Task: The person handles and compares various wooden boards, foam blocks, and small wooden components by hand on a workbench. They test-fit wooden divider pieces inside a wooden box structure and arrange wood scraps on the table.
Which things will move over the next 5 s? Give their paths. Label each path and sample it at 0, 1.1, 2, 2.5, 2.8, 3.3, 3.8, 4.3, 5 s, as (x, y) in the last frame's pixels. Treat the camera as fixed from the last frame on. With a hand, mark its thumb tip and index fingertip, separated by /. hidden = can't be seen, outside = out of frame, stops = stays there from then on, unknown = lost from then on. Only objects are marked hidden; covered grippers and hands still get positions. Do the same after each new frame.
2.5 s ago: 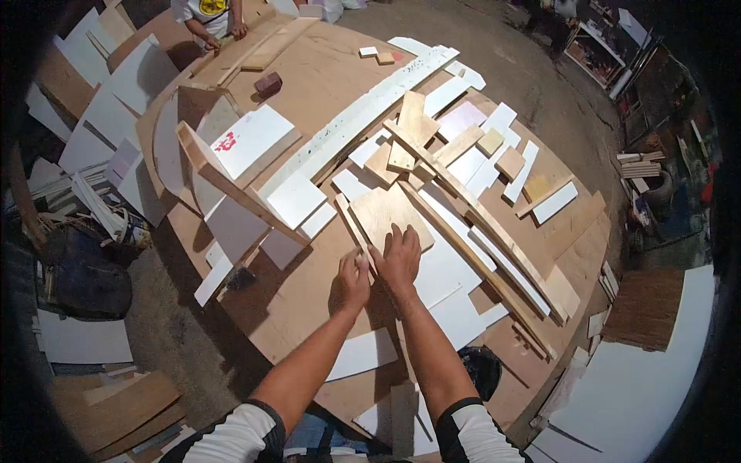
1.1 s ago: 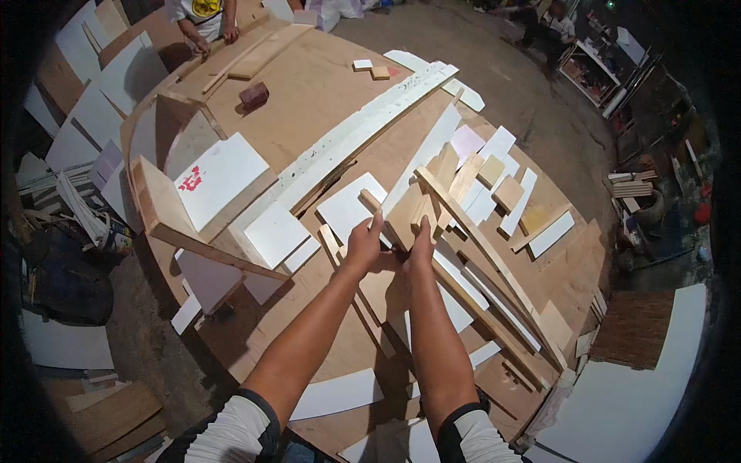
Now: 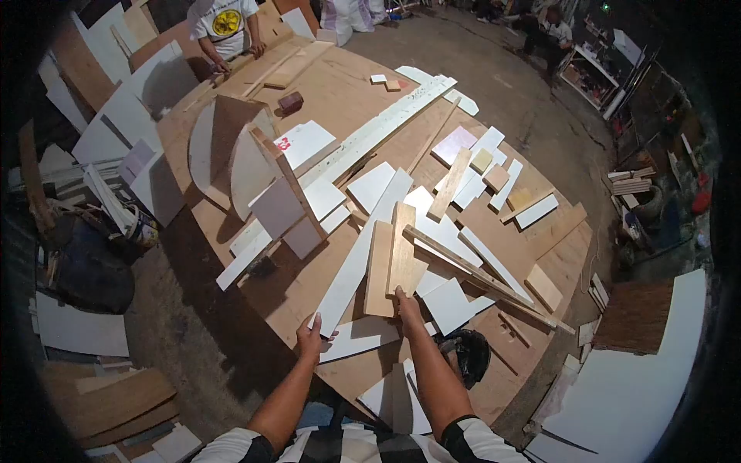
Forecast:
long white board strip: (362, 249) (350, 266) (388, 284) (444, 308) (461, 313) (490, 316) stops
pair of light wooden planks: (391, 259) (392, 260) (441, 297) (472, 314) (475, 308) stops
left hand: (318, 315)/(322, 313) (311, 320)/(312, 319) (316, 340)/(321, 339) (379, 350)/(380, 345) (406, 355)/(405, 354) (451, 374)/(446, 367) (441, 400)/(431, 391) (434, 448)/(433, 443) (514, 417)/(510, 413)
right hand: (398, 287)/(391, 294) (373, 302)/(401, 274) (425, 335)/(449, 321) (450, 336)/(474, 326) (454, 338)/(475, 329) (471, 369)/(478, 356) (454, 403)/(467, 387) (461, 447)/(472, 432) (525, 428)/(529, 412)

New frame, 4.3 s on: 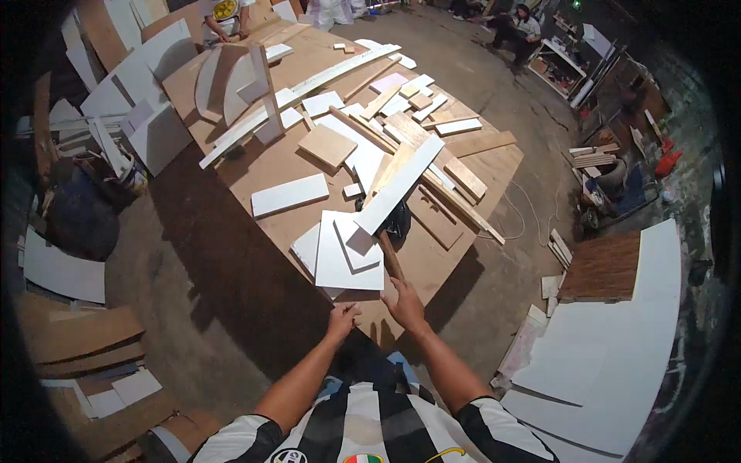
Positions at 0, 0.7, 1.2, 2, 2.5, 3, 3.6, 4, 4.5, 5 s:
medium white rectangular board: (289, 194) (289, 194) (289, 194) (289, 194) (298, 196) (344, 204) (357, 199) stops
left hand: (358, 305)/(359, 306) (445, 282)/(442, 282) (361, 281)/(353, 281) (290, 233)/(280, 207) (295, 215)/(286, 189) (344, 220)/(327, 206) (332, 198)/(326, 188) (254, 141)/(247, 134) (206, 86)/(197, 87) (204, 82)/(201, 88)
right hand: (383, 296)/(394, 279) (458, 288)/(458, 268) (382, 297)/(385, 272) (291, 252)/(298, 234) (304, 246)/(310, 228) (333, 242)/(344, 232) (345, 206)/(362, 195) (249, 144)/(265, 131) (216, 91)/(234, 85) (229, 91)/(243, 78)

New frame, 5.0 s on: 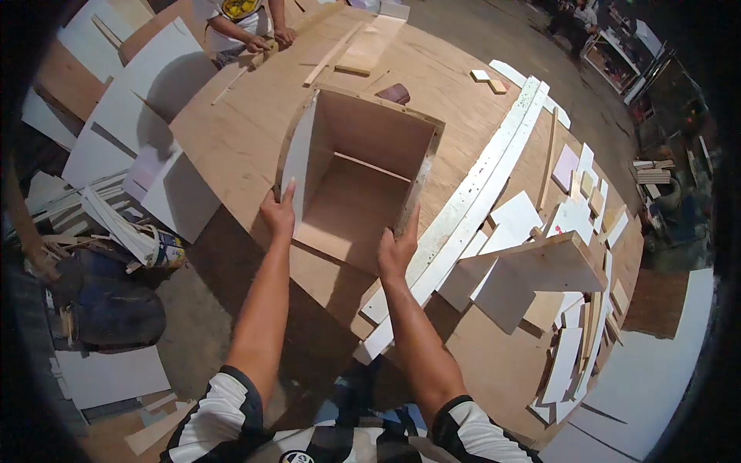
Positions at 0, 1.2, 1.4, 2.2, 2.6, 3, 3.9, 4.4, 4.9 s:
open plywood box with curved sides: (357, 176) (471, 421) (507, 406) (528, 365) (522, 363) (523, 374) (522, 366) (529, 378) (527, 378)
left hand: (294, 183)/(284, 190) outside (450, 446)/(436, 454) (483, 396)/(465, 390) (476, 390)/(459, 385) (481, 406)/(464, 409) (480, 407)/(474, 413) (508, 422)/(485, 425) (557, 405)/(547, 394)
right hand: (389, 232)/(419, 202) (510, 448)/(529, 422) (533, 438)/(553, 414) (550, 398)/(568, 379) (549, 399)/(560, 382) (548, 402)/(555, 388) (564, 384)/(568, 369) (566, 389)/(571, 373) (571, 390)/(579, 376)

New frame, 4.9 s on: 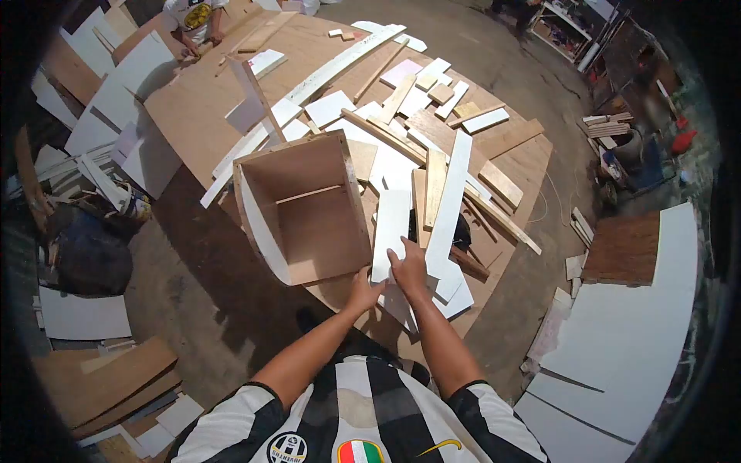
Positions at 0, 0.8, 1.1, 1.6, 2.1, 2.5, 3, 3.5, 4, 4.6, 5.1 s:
small white rectangular board: (440, 280) (440, 280) (440, 280) (435, 274) (436, 278) (415, 288) (377, 295) (338, 284) (310, 255) (422, 286) (442, 282)
left hand: (387, 281)/(371, 266) (380, 260)/(377, 267) (383, 266)/(375, 270) (395, 261)/(388, 267) (395, 268)/(384, 265) (415, 271)/(413, 280) (370, 280)/(370, 282) (337, 270)/(333, 266) (318, 249)/(316, 243) (392, 281)/(382, 274) (393, 261)/(391, 269)
right hand: (389, 251)/(403, 237) (416, 281)/(432, 257) (416, 286)/(439, 257) (426, 285)/(444, 261) (443, 269)/(434, 271) (409, 296)/(416, 265) (385, 307)/(392, 293) (351, 295)/(364, 284) (338, 269)/(350, 267) (440, 292)/(442, 291) (437, 290)/(458, 280)

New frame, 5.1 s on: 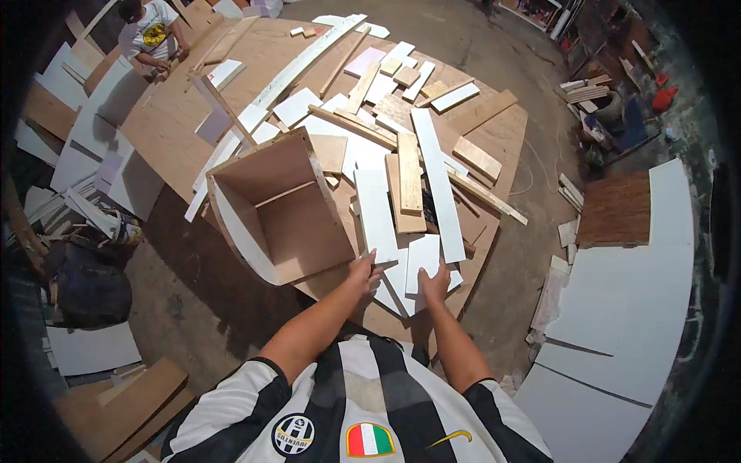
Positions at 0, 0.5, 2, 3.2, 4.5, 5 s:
small white rectangular board: (423, 264) (437, 257) (444, 241) stops
white-faced plywood divider panel: (417, 278) (417, 278) (415, 274) (396, 276) (276, 209) (275, 206)
left hand: (374, 249)/(374, 257) (390, 262)/(389, 268) (373, 273)/(360, 280) (353, 275)/(348, 282) (279, 206)/(281, 205) (278, 204)/(276, 204)
right hand: (423, 272)/(443, 259) (451, 260)/(458, 247) (403, 290)/(402, 271) (437, 294)/(438, 268) (284, 249)/(286, 217) (281, 242)/(283, 211)

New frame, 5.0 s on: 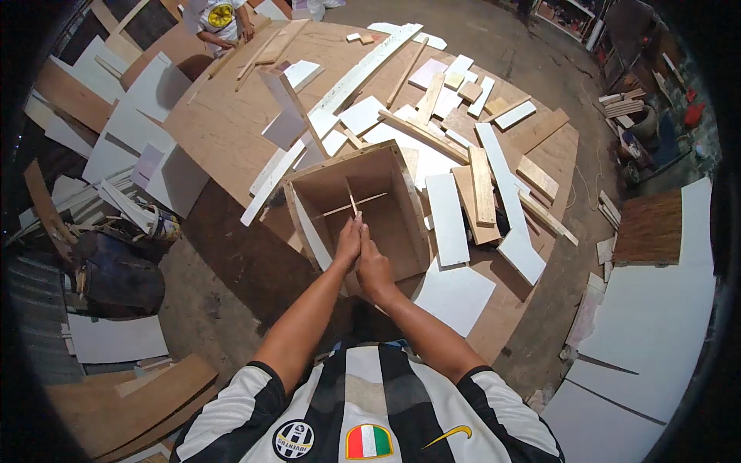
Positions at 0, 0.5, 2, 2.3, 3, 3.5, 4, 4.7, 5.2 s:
white-faced plywood divider panel: (355, 218) (360, 217) (368, 227) (358, 217) (360, 210) (386, 273) (451, 298) (480, 306) (475, 295)
left hand: (359, 216)/(352, 214) (362, 214)/(364, 218) (357, 225)/(362, 222) (369, 261)/(365, 240) (386, 246)/(381, 230) (362, 283)/(365, 282) (407, 293)/(413, 293) (452, 322)/(446, 319) (446, 308)/(425, 312)
right hand: (364, 256)/(368, 225) (367, 261)/(376, 232) (373, 243)/(379, 244) (361, 215)/(365, 216) (360, 206)/(367, 210) (417, 278)/(423, 275) (500, 303)/(499, 296) (516, 311)/(513, 300) (510, 308)/(513, 289)

